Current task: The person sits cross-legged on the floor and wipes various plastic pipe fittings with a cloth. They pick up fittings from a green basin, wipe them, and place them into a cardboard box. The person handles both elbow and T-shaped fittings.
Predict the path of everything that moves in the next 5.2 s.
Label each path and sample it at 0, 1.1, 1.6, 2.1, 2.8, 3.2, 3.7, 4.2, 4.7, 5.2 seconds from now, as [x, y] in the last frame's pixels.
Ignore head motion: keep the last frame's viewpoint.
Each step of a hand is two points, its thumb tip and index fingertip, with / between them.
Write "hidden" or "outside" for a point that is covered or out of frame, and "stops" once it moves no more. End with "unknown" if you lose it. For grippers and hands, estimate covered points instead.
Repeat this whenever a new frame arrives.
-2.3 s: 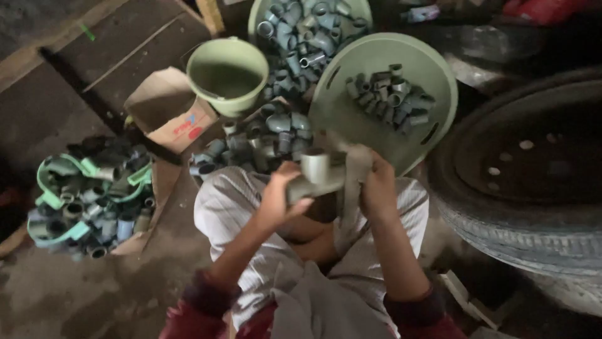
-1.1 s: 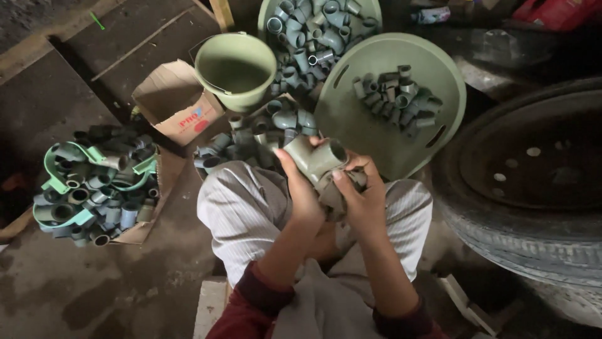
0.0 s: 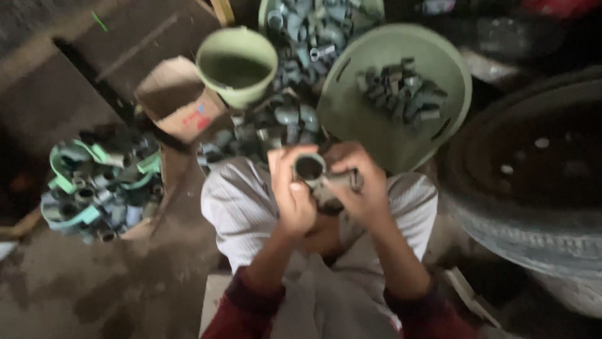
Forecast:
grey-brown wiping cloth: [335, 191] [317, 190] [317, 174] [300, 126] [348, 162] [377, 126] [364, 102] [364, 103] [386, 146] [334, 185]
pale grey T-shaped pipe fitting: [312, 173] [298, 156] [293, 169] [278, 115] [273, 117] stops
grey straight pipe coupling: [363, 82] [363, 82] [363, 82] [363, 82] [363, 82] [363, 82] [354, 89] [355, 81] [323, 140] [319, 184]
left hand: [291, 188]/[316, 149] [260, 135]/[287, 137] [281, 167]/[270, 161] [265, 120]/[263, 108] [274, 110]/[271, 102] [355, 104]/[353, 100] [357, 83]/[354, 77] [355, 64]/[351, 57] [292, 118]/[325, 115] [274, 179]/[329, 163]
right hand: [320, 179]/[332, 168] [316, 182]/[317, 180] [313, 173]/[325, 185] [295, 129]/[301, 123] [342, 145]/[353, 149] [376, 111]/[382, 104] [354, 91]/[363, 86] [362, 98]/[368, 83] [412, 162]/[408, 135] [328, 179]/[340, 172]

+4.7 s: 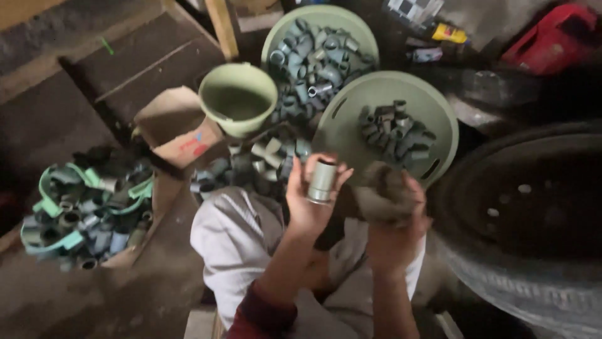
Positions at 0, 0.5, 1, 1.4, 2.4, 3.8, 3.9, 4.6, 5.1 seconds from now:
grey-brown wiping cloth: [384, 193] [332, 231] [343, 231] [341, 238] [327, 253] [335, 253] [345, 236] [325, 253] [346, 252]
grey straight pipe coupling: [322, 181] [316, 228] [323, 240] [320, 229] [322, 227] [318, 223] [315, 228] [310, 228] [321, 238]
left hand: [293, 159]/[325, 158] [273, 222]/[329, 209] [276, 212]/[330, 218] [269, 208]/[329, 208] [267, 204]/[326, 208] [278, 196]/[324, 201] [260, 213]/[328, 205] [249, 278]/[294, 194] [265, 201]/[322, 184]
right hand: [410, 211]/[405, 184] [326, 224]/[339, 218] [350, 227]/[347, 223] [344, 236]/[331, 234] [332, 260]/[312, 261] [323, 252]/[322, 249] [341, 233]/[347, 231] [310, 249]/[315, 246] [334, 246]/[357, 245]

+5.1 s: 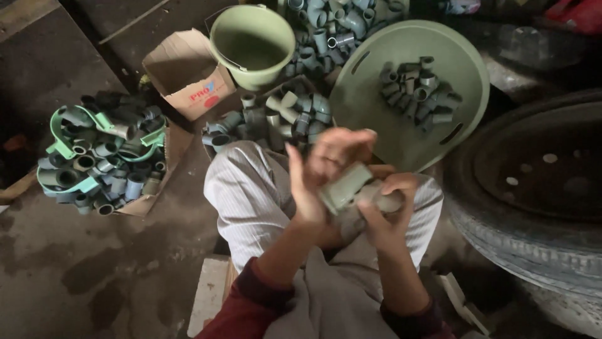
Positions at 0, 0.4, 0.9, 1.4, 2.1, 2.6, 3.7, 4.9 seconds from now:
grey-brown wiping cloth: [372, 202] [350, 209] [364, 204] [367, 193] [356, 208] [362, 204] [357, 204] [340, 211]
grey straight pipe coupling: [345, 187] [331, 174] [341, 188] [340, 190] [337, 181] [340, 186] [341, 192] [321, 180]
left hand: [290, 145]/[352, 129] [269, 175]/[338, 144] [291, 214]/[352, 165] [291, 235]/[357, 170] [272, 182]/[352, 149] [284, 189]/[357, 159] [306, 187]/[363, 176] [246, 164]/[301, 137]
right hand: [359, 196]/[384, 196] [339, 210]/[343, 202] [363, 195]/[368, 186] [359, 184]/[362, 173] [348, 204]/[357, 203] [354, 201]/[357, 189] [354, 204]/[361, 193] [333, 208]/[330, 204]

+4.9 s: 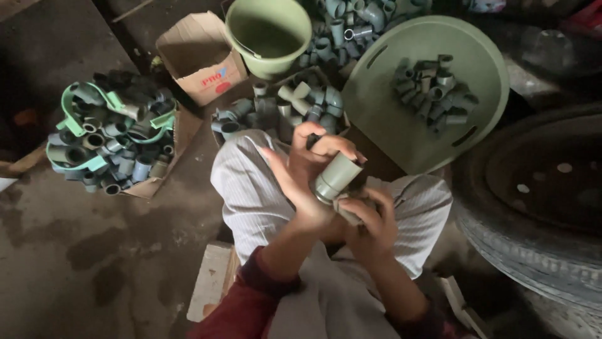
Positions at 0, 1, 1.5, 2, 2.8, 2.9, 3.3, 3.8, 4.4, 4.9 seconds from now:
grey-brown wiping cloth: [351, 209] [383, 207] [385, 206] [380, 194] [379, 198] [381, 201] [375, 193] [380, 226] [340, 213] [332, 190]
grey straight pipe coupling: [337, 177] [345, 197] [370, 171] [350, 178] [350, 181] [355, 187] [341, 185] [360, 195] [330, 175] [323, 169]
left hand: [262, 156]/[319, 131] [288, 158]/[351, 165] [371, 169]/[364, 141] [348, 194]/[349, 150] [371, 197]/[369, 172] [376, 206]/[373, 182] [363, 207]/[361, 174] [368, 225]/[370, 209] [349, 188]/[340, 160] [327, 174]/[325, 155]
right hand: [344, 205]/[342, 202] [353, 211]/[392, 183] [381, 192]/[402, 181] [400, 172]/[400, 166] [370, 194]/[369, 180] [370, 193]/[372, 184] [362, 204]/[371, 197] [370, 198]/[354, 181] [356, 179]/[343, 183] [324, 159]/[334, 167]

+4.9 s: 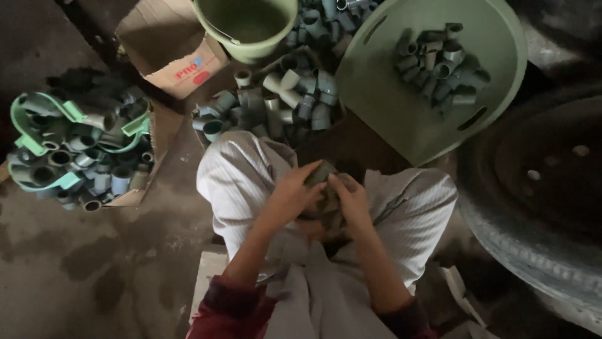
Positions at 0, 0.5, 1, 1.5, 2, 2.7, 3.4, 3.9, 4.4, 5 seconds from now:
grey-brown wiping cloth: [329, 202] [314, 151] [327, 154] [411, 124] [438, 95] [379, 156] [364, 236] [361, 238] [365, 229] [383, 198]
grey straight pipe coupling: [319, 175] [298, 133] stops
large grey-green T-shaped pipe fitting: hidden hidden hidden hidden [433, 76] [416, 87] [358, 196] [355, 215] [371, 217] [357, 221]
left hand: [323, 185]/[320, 162] [297, 140]/[297, 120] [293, 149]/[289, 122] [392, 104]/[397, 96] [426, 85]/[430, 73] [413, 82]/[422, 66] [314, 180]/[355, 178] [316, 200]/[366, 193] [337, 186]/[381, 194] [338, 199]/[370, 191]
right hand: [319, 171]/[331, 173] [307, 128]/[315, 131] [312, 147]/[318, 149] [407, 82]/[417, 108] [431, 80]/[447, 72] [378, 153]/[372, 136] [367, 237]/[354, 239] [359, 235]/[353, 229] [365, 237]/[350, 236] [394, 184]/[395, 174]

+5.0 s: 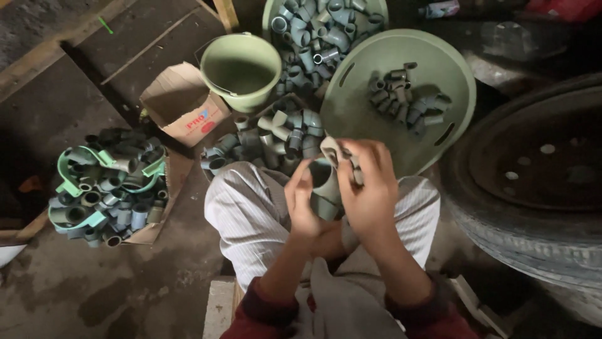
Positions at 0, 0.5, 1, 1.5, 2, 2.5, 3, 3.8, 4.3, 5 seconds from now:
grey-brown wiping cloth: [340, 165] [348, 194] [348, 189] [361, 188] [375, 165] [339, 198] [336, 194] [324, 170] [338, 226] [338, 231]
large grey-green T-shaped pipe fitting: [325, 186] [309, 173] [299, 198] [306, 199] [308, 192] [308, 189] [313, 178] [302, 191] [304, 204] [308, 206]
left hand: [306, 169]/[332, 163] [282, 159]/[313, 144] [280, 174]/[307, 166] [281, 186]/[309, 175] [280, 173]/[308, 166] [291, 172]/[314, 159] [287, 173]/[302, 166] [286, 171]/[302, 175] [296, 182]/[318, 181] [296, 175]/[315, 179]
right hand: [347, 153]/[345, 144] [341, 197]/[351, 179] [344, 198]/[322, 194] [365, 188]/[371, 186] [398, 150]/[407, 145] [338, 196]/[335, 177] [343, 179]/[354, 175] [322, 196]/[315, 172] [339, 177]/[323, 170] [358, 211]/[339, 191]

